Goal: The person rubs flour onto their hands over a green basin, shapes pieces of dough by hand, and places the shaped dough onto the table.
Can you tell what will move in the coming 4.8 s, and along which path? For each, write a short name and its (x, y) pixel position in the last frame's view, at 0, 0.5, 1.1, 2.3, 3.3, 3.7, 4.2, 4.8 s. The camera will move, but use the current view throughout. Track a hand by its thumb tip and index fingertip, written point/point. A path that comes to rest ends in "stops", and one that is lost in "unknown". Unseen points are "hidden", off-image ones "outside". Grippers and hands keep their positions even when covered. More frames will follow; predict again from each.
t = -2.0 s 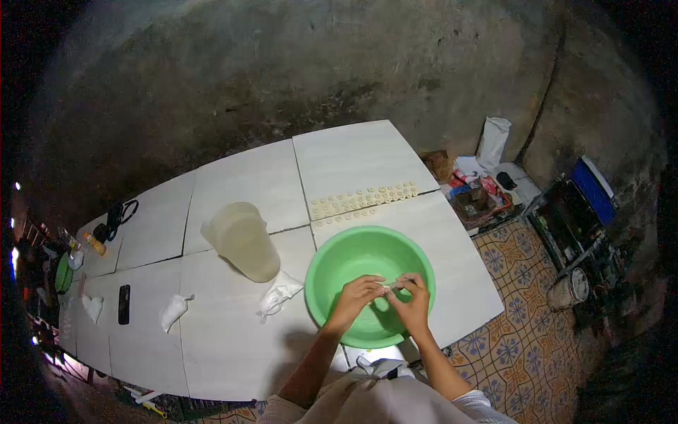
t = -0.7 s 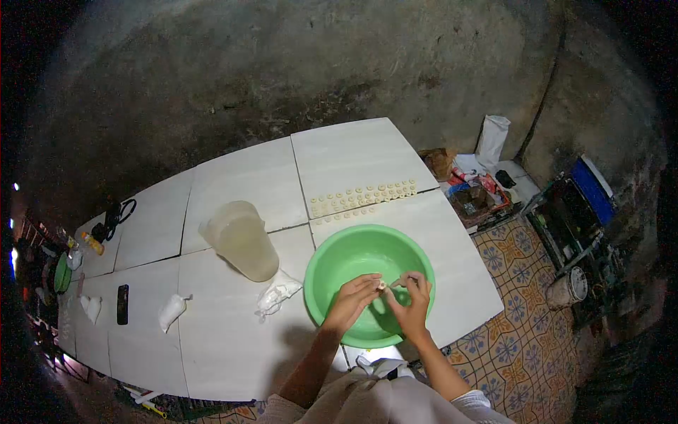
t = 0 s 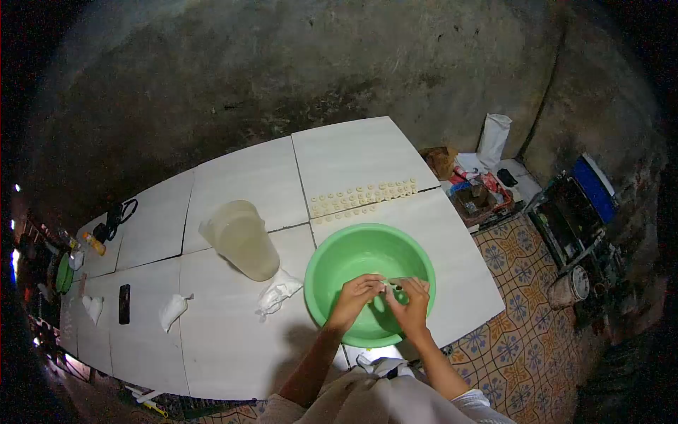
small shaped dough piece: (385, 284) (383, 284) (382, 284) (381, 278) (382, 206) stops
left hand: (379, 285)/(382, 276) (375, 282)/(380, 276) (371, 280)/(379, 275) (369, 277)/(376, 273) (390, 316)/(383, 298) (390, 317)/(382, 298) (389, 318)/(383, 300) (388, 312)/(380, 299)
right hand: (388, 289)/(392, 282) (385, 291)/(389, 282) (386, 291)/(391, 280) (384, 280)/(388, 272) (383, 205)/(386, 205) (384, 206)/(388, 205) (390, 189)/(391, 188) (380, 281)/(372, 271)

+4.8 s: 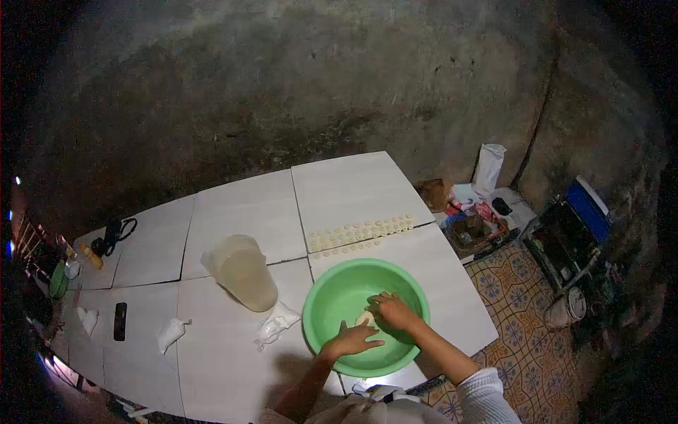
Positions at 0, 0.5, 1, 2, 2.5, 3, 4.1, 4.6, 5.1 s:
left hand: (383, 344)/(376, 332) (375, 308)/(364, 300) (370, 317)/(370, 305) (370, 307)/(367, 306) (364, 295)/(370, 299) (364, 295)/(371, 300) (369, 299)/(369, 298) (368, 310)/(362, 309) (359, 311)/(361, 303)
right hand: (376, 315)/(368, 305) (371, 309)/(367, 302) (377, 301)/(374, 297) (379, 291)/(376, 288) (371, 298)/(368, 290) (378, 291)/(375, 288) (375, 293)/(376, 288) (383, 282)/(380, 275) (383, 287)/(381, 282)

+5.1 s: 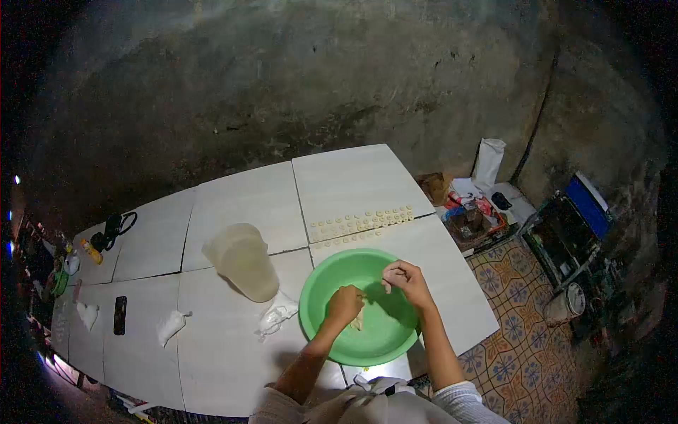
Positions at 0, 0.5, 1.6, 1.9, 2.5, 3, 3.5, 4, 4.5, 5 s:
small dough piece: (387, 278) (374, 295) hidden hidden hidden hidden hidden hidden hidden hidden
left hand: (361, 300)/(363, 293) (357, 270)/(372, 272) (330, 272)/(362, 256) (340, 280)/(377, 272) (343, 276)/(377, 270) (332, 276)/(371, 267) (346, 282)/(386, 276) (358, 290)/(393, 289) (359, 277)/(404, 283) (356, 275)/(404, 272)
right hand: (386, 275)/(384, 270) (372, 295)/(373, 288) (331, 318)/(337, 281) (324, 323)/(327, 285) (333, 336)/(336, 294) (341, 335)/(340, 292) (339, 324)/(337, 281) (334, 326)/(332, 285) (328, 326)/(326, 290) (331, 330)/(324, 293)

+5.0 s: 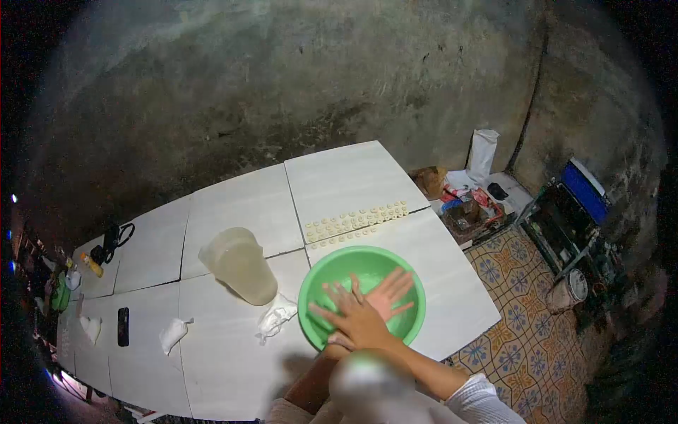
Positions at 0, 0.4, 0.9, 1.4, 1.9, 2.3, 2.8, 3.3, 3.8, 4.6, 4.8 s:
right hand: (329, 329)/(320, 293) (321, 324)/(312, 289) (325, 329)/(319, 296) (358, 321)/(363, 285) (357, 318)/(366, 277) (353, 323)/(360, 282) (353, 346)/(354, 308) (354, 342)/(359, 305) (353, 335)/(358, 294) (348, 327)/(352, 288) (350, 342)/(349, 302)

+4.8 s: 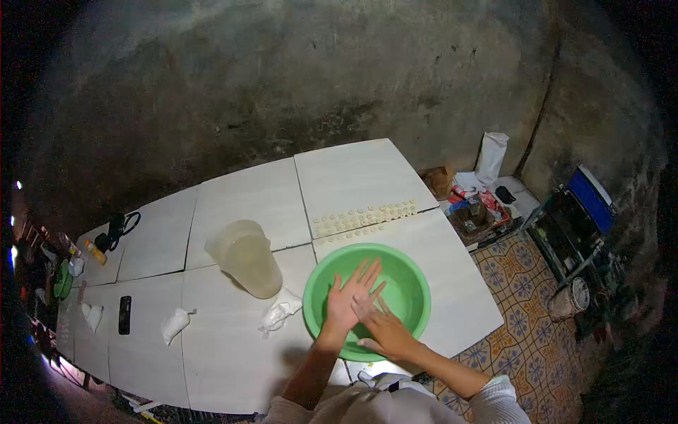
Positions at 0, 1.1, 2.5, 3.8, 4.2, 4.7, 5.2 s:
right hand: (354, 340)/(356, 299) (350, 346)/(350, 306) (356, 339)/(356, 301) (365, 320)/(362, 299) unknown

